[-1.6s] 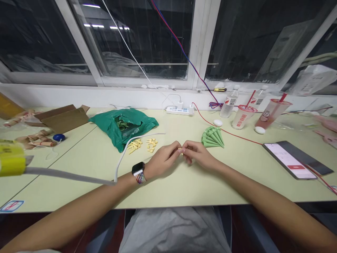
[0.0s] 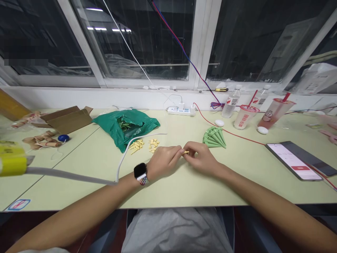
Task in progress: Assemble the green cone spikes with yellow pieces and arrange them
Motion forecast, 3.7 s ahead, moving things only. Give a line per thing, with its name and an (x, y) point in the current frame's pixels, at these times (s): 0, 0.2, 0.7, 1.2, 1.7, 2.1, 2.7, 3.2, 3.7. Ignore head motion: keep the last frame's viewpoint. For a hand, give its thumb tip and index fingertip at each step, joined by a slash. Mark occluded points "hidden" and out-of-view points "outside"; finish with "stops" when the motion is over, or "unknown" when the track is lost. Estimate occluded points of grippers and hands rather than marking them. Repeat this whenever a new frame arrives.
long yellow plastic piece: (186, 153) (185, 152) (184, 155) (186, 151) (187, 150) (187, 148) (187, 147) (191, 143) (189, 144)
small yellow plastic piece: hidden hidden hidden hidden hidden hidden (181, 147) (176, 145) (155, 140)
left hand: (183, 151)/(180, 159) (185, 154)/(183, 153) (182, 149)/(178, 159) (181, 149)/(178, 158) (180, 149)/(180, 152) (182, 150)/(181, 154) (179, 145)/(177, 153) (176, 146)/(177, 145) (161, 141)/(165, 141)
right hand: (184, 155)/(186, 157) (181, 157)/(186, 157) (181, 159)/(186, 159) (181, 155)/(187, 155) (182, 154)/(187, 154) (182, 153)/(187, 153) (184, 151)/(188, 151) (187, 144)/(192, 147) (186, 146)/(191, 148)

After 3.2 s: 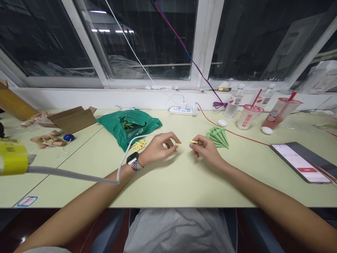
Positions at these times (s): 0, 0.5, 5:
small yellow plastic piece: (179, 145) (157, 140) hidden
left hand: (178, 146)/(179, 144) (163, 141)/(167, 141) unknown

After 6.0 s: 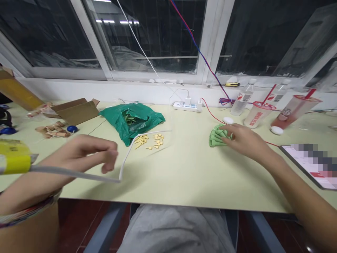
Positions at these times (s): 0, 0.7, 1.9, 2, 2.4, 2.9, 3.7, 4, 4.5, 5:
green cone spike: hidden (218, 134) (197, 133) (187, 136) (164, 131) (142, 119) (153, 124) (156, 152) (183, 136) (184, 139)
long yellow plastic piece: hidden hidden hidden hidden hidden hidden (160, 147) (183, 146) (193, 132) (190, 135)
right hand: (224, 136)/(222, 130) (221, 134)/(219, 131) (201, 135)/(200, 134) (198, 136)/(195, 131) (172, 141)/(170, 143) (140, 139)/(144, 140) (162, 148)/(158, 149) (182, 149)/(178, 149) (191, 134)/(191, 132) (190, 136)/(190, 134)

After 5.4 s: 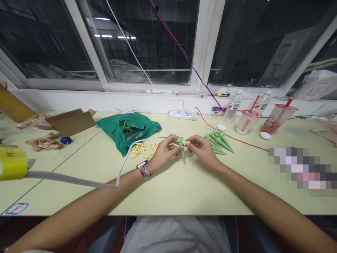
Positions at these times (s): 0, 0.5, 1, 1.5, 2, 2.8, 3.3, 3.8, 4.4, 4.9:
green cone spike: (182, 148) (182, 147) (183, 148) (184, 150) (165, 135) (160, 130) (162, 131) (163, 133) (168, 138) (173, 144)
long yellow plastic piece: (187, 143) (187, 142) (187, 144) (187, 146) (170, 132) (164, 126) (166, 127) (167, 128) (173, 133) (178, 142)
small yellow plastic piece: hidden hidden hidden hidden hidden hidden hidden hidden (188, 135) (183, 142)
left hand: (185, 147)/(182, 143) (182, 143)/(181, 138) (182, 146)/(182, 140) (183, 148)/(183, 142) (167, 133)/(167, 126) (161, 127)/(158, 123) (162, 128)/(160, 124) (163, 129)/(162, 125) (169, 134)/(171, 129) (175, 141)/(177, 135)
right hand: (186, 144)/(186, 143) (187, 142)/(187, 140) (186, 145)/(188, 143) (186, 147)/(187, 146) (179, 151)/(176, 148) (153, 170)/(147, 170) (155, 165)/(149, 167) (156, 165)/(152, 167) (188, 138)/(187, 137) (184, 143)/(185, 143)

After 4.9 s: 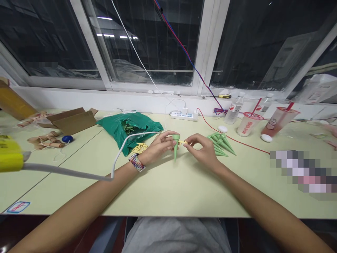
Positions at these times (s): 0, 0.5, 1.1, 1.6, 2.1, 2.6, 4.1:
left hand: (177, 142)/(179, 136) (178, 142)/(179, 136) (181, 147)/(181, 139) (182, 147)/(180, 139) (183, 148)/(180, 139) (183, 148)/(181, 139) (185, 150)/(181, 141)
right hand: (186, 144)/(187, 144) (187, 144)/(188, 144) (184, 148)/(184, 148) (186, 148)/(183, 148) (187, 143)/(187, 151) stops

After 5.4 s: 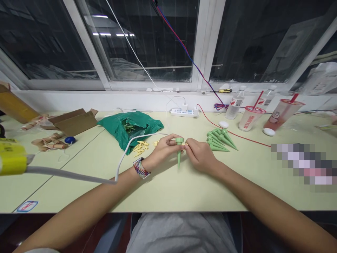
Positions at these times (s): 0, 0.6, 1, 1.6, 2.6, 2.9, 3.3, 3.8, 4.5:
green cone spike: (180, 150) (180, 145) (182, 150) (181, 149) (180, 146) (181, 145) (182, 146) (181, 143) (184, 137)
left hand: (187, 148)/(185, 142) (184, 148)/(183, 139) (188, 147)/(187, 149) (189, 147)/(189, 151) (188, 146)/(187, 150) (188, 143)/(187, 150) (188, 145)/(189, 152) (189, 142)/(187, 150) (182, 139)/(181, 142)
right hand: (186, 146)/(189, 152) (186, 140)/(191, 150) (190, 144)/(193, 151) (187, 143)/(190, 151) (185, 139)/(189, 149) (187, 139)/(191, 148) (188, 141)/(192, 149) (192, 134)/(193, 145) (189, 139)/(189, 133)

